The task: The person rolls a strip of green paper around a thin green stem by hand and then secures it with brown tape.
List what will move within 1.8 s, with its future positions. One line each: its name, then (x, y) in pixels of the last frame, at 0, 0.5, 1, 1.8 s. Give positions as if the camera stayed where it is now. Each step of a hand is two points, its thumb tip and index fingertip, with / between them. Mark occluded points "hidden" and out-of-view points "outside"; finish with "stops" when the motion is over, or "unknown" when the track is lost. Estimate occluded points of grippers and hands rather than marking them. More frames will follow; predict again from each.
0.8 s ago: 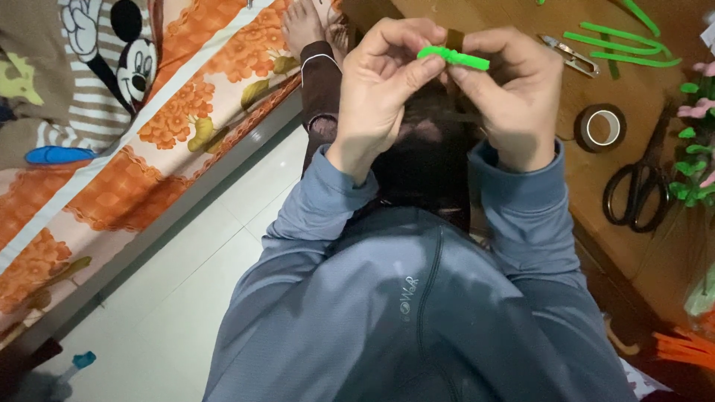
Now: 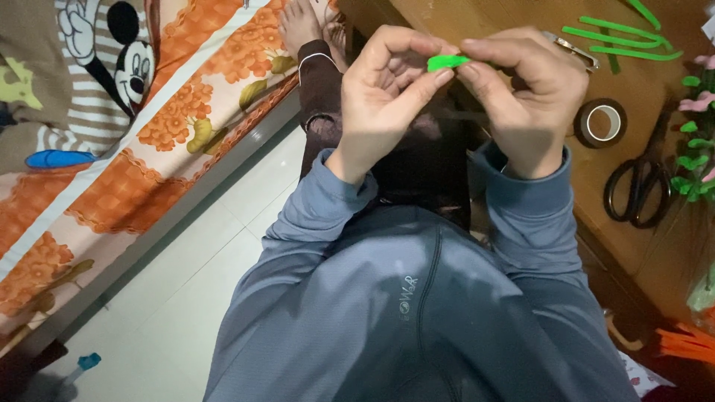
left hand: (448, 75)/(433, 50) (450, 75)/(436, 58) (450, 72)/(441, 62) (449, 74)/(450, 71)
right hand: (460, 58)/(468, 47) (460, 56)/(461, 52) (464, 61)/(474, 57) (466, 59)/(463, 67)

